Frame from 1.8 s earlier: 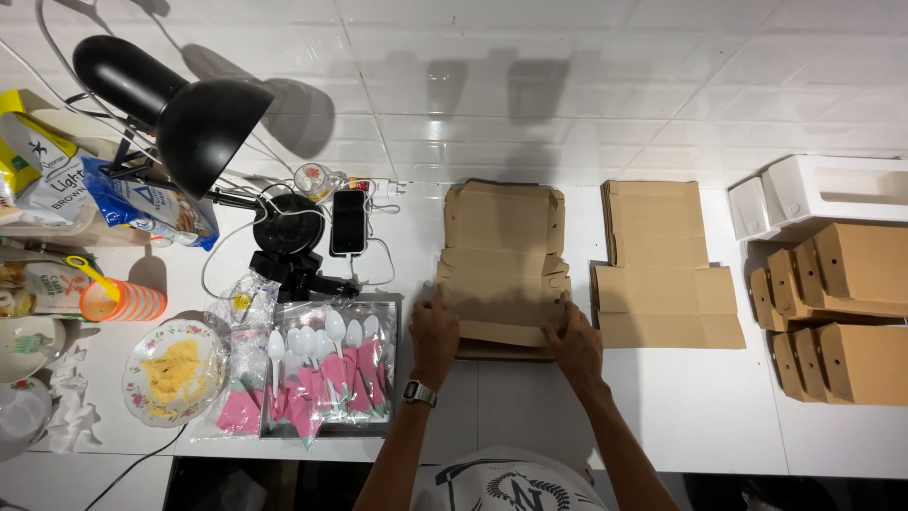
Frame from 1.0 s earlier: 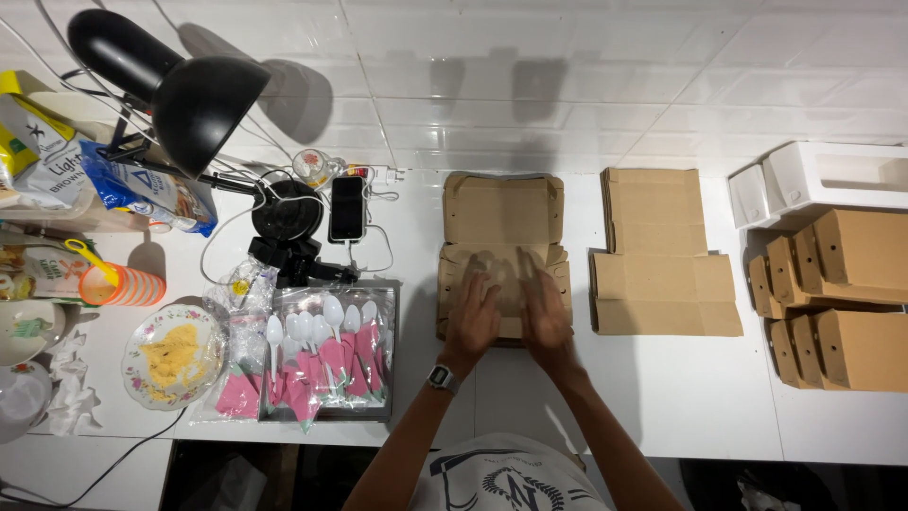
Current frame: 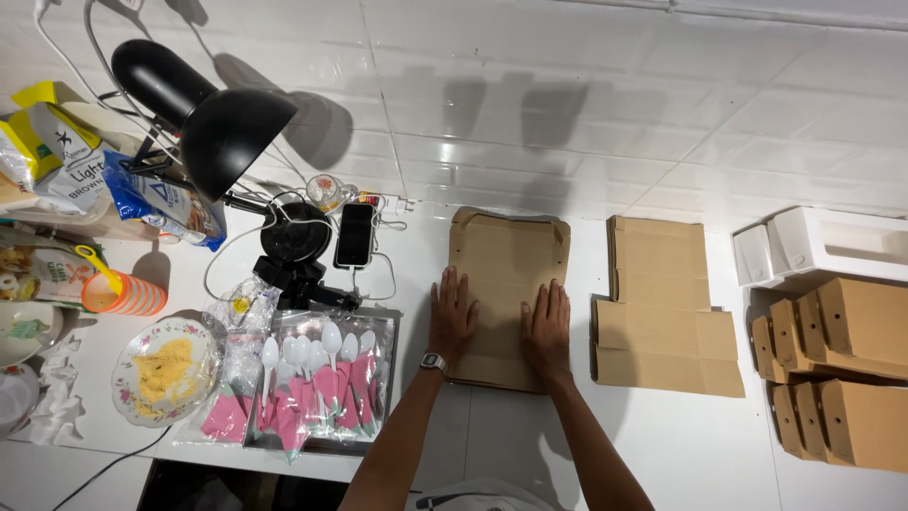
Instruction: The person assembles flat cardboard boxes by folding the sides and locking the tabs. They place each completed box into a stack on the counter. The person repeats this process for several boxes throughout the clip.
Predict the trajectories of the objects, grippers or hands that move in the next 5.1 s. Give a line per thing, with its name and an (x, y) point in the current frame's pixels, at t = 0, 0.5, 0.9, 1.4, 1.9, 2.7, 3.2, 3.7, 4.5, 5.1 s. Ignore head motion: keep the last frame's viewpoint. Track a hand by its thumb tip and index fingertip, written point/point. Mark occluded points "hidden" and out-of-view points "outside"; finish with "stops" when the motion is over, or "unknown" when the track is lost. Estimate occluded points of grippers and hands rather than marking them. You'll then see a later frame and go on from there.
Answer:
brown cardboard box: (865, 319) (865, 319) (865, 319) (865, 319) (865, 319) (891, 333) (887, 433) (820, 450) (610, 474) outside
wrapped spoon with pink napkin: hidden hidden hidden hidden hidden hidden hidden (761, 485) outside (335, 420)
left hand: (478, 300)/(467, 272) (493, 240)/(488, 212) (493, 245)/(490, 213) (488, 323)/(477, 290) (466, 327)/(442, 295) outside/(867, 319) outside/(856, 381) outside/(744, 470) outside outside
right hand: (524, 305)/(541, 286) (521, 237)/(541, 218) (512, 241)/(535, 220) (505, 338)/(531, 305) (554, 342)/(559, 318) outside outside outside outside (343, 398)/(329, 389)

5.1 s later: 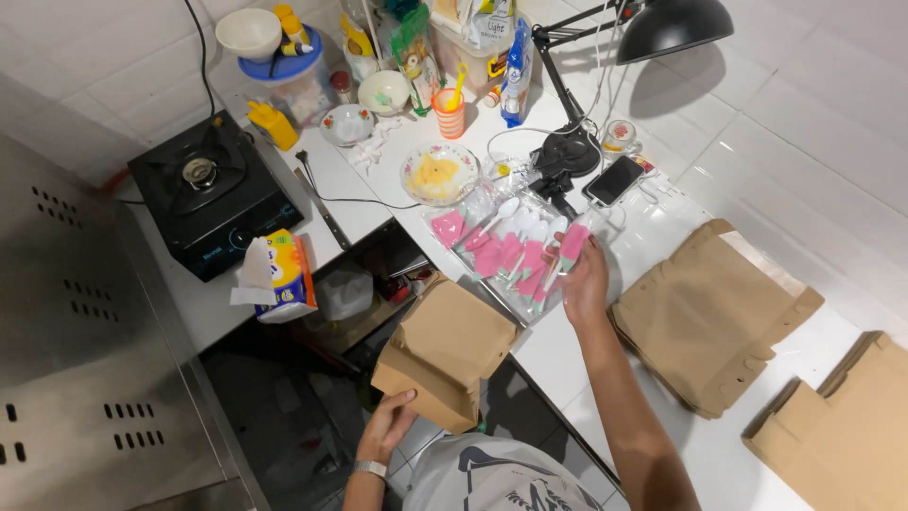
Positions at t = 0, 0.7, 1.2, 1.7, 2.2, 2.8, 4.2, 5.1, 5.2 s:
brown cardboard box: (444, 355) (541, 306) (723, 442) outside outside (801, 468) (769, 471) (801, 491) (798, 499)
wrapped spoon with pink napkin: (572, 247) (557, 244) (549, 243) stops
left hand: (416, 392)/(418, 367) (491, 346)/(499, 316) (739, 402)/(717, 354) outside outside (840, 453)/(833, 447) outside outside outside
right hand: (584, 241)/(574, 232) (653, 329)/(641, 300) (855, 507)/(853, 492) outside outside outside outside outside outside

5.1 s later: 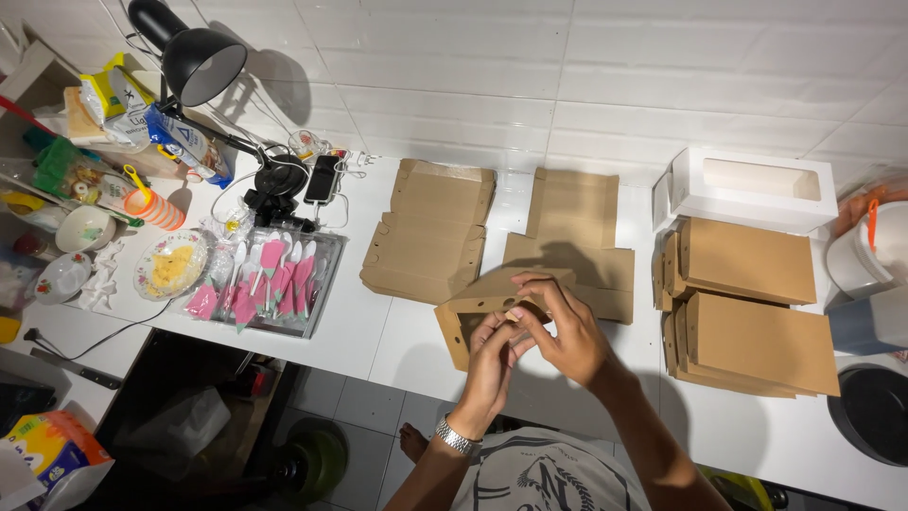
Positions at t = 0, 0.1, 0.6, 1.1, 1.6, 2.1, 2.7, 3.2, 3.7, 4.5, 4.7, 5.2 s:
brown cardboard box: (490, 309) (491, 316) (533, 369) (532, 329) (474, 336) (463, 340) (443, 312) (457, 314) (479, 313) (470, 337) (497, 340) (503, 333)
left hand: (523, 320)/(517, 323) (513, 317)/(503, 322) (494, 302)/(500, 303) (469, 337)/(473, 346) (507, 323)/(513, 312) (512, 315)/(514, 307) (491, 310)/(488, 298) (505, 305)/(491, 284) (509, 317)/(503, 322) (528, 319)/(514, 302) (531, 322)/(513, 288) (527, 315)/(514, 307)
right hand: (517, 311)/(520, 296) (523, 332)/(520, 290) (574, 326)/(573, 326) (571, 303)/(591, 327) (498, 346)/(497, 316) (522, 318)/(522, 311) (520, 311)/(521, 309) (522, 321)/(518, 308) (542, 296)/(537, 292) (531, 323)/(546, 298) (533, 317)/(545, 295) (535, 305)/(540, 313)

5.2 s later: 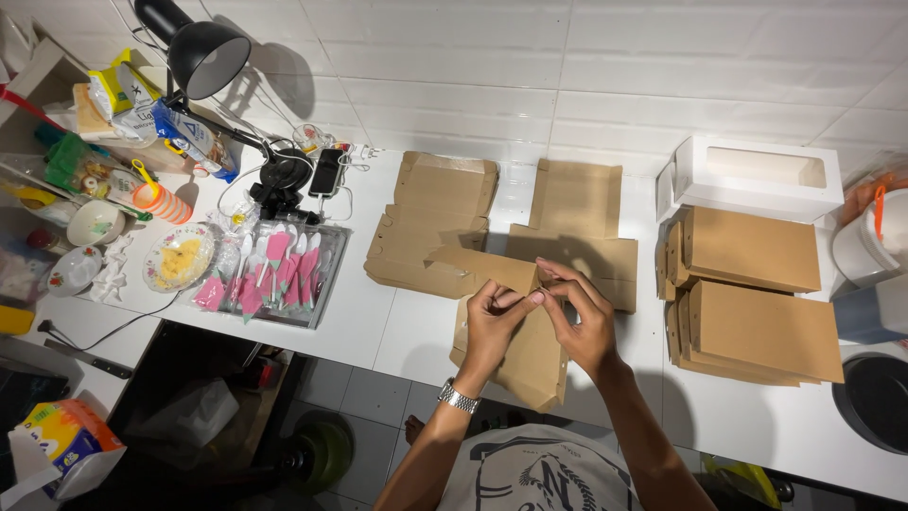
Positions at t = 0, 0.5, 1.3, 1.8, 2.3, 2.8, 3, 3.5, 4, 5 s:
brown cardboard box: (508, 321) (509, 294) (508, 287) (502, 306) (521, 277) (525, 301) (514, 290) (487, 289) (449, 249) (436, 227)
left hand: (532, 304)/(519, 296) (483, 274)/(483, 280) (540, 317)/(519, 271) (547, 302)/(518, 254) (543, 264)/(546, 269) (496, 261)/(497, 270) (441, 243)/(440, 254) (412, 261)/(412, 271) (382, 232)/(393, 238) (409, 259)/(403, 225)
right hand: (539, 291)/(544, 299) (536, 317)/(541, 289) (534, 332)/(540, 309) (542, 302)/(543, 295) (551, 264)/(553, 267) (589, 252)/(577, 247) (589, 322)/(581, 263) (539, 258)/(527, 252) (486, 217)/(488, 240) (423, 258)/(443, 230)

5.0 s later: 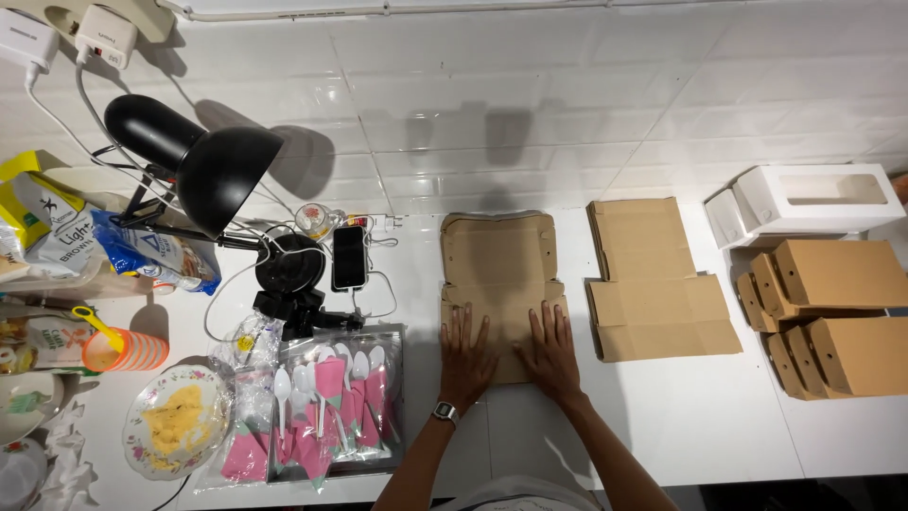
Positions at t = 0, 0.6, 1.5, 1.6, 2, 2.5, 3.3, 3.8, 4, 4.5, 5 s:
brown cardboard box: (863, 355) (863, 355) (863, 355) (863, 355) (863, 355) (863, 355) (870, 344) (769, 382) (724, 385) (738, 384) (701, 393)
wrapped spoon with pink napkin: hidden hidden hidden hidden hidden hidden hidden hidden hidden (779, 452) (739, 468)
left hand: (501, 349)/(489, 313) (491, 312)/(476, 282) (497, 259)/(487, 225) (494, 258)/(487, 224) (491, 336)/(480, 302) (484, 337)/(471, 306) (893, 401)/(852, 354) (850, 405)/(776, 344) (793, 413)/(694, 363) (713, 426)/(681, 391) (700, 422)/(669, 389)
right hand: (513, 342)/(530, 306) (514, 309)/(529, 285) (495, 250)/(518, 219) (495, 248)/(516, 217) (517, 346)/(531, 303) (567, 350)/(572, 320) outside (838, 446)/(829, 421) (804, 444)/(798, 438) (897, 375)/(880, 408) (814, 347)/(804, 381)

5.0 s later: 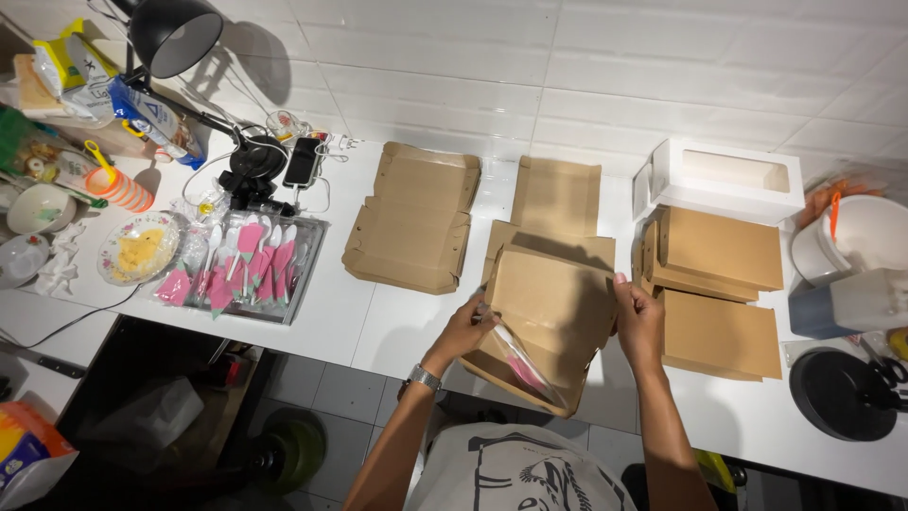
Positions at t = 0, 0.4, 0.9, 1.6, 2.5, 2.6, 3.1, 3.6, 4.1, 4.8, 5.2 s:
brown cardboard box: (546, 326) (529, 335) (511, 325) (496, 328) (408, 286) (414, 289) (474, 234) (466, 308) (451, 307) (444, 288) (460, 309)
wrapped spoon with pink napkin: (519, 362) (492, 370) (446, 308) (220, 248) (235, 245) stops
left hand: (501, 318)/(494, 295) (491, 384)/(487, 336) (420, 306)/(421, 311) (261, 211)/(261, 191) (436, 282)/(436, 287) (442, 280)/(433, 298) (444, 252)/(447, 273) (496, 317)/(500, 297) (501, 314)/(505, 292) (475, 264)/(476, 261) (520, 309)/(498, 292)
right hand: (620, 278)/(610, 311) (584, 323)/(578, 339) (572, 310)/(563, 330) (557, 311)/(547, 330) (444, 284)/(445, 270) (452, 280)/(455, 267) (500, 290)/(537, 251) (519, 309)/(533, 258) (530, 295)/(533, 292) (522, 318)/(523, 293) (525, 300)/(525, 301)

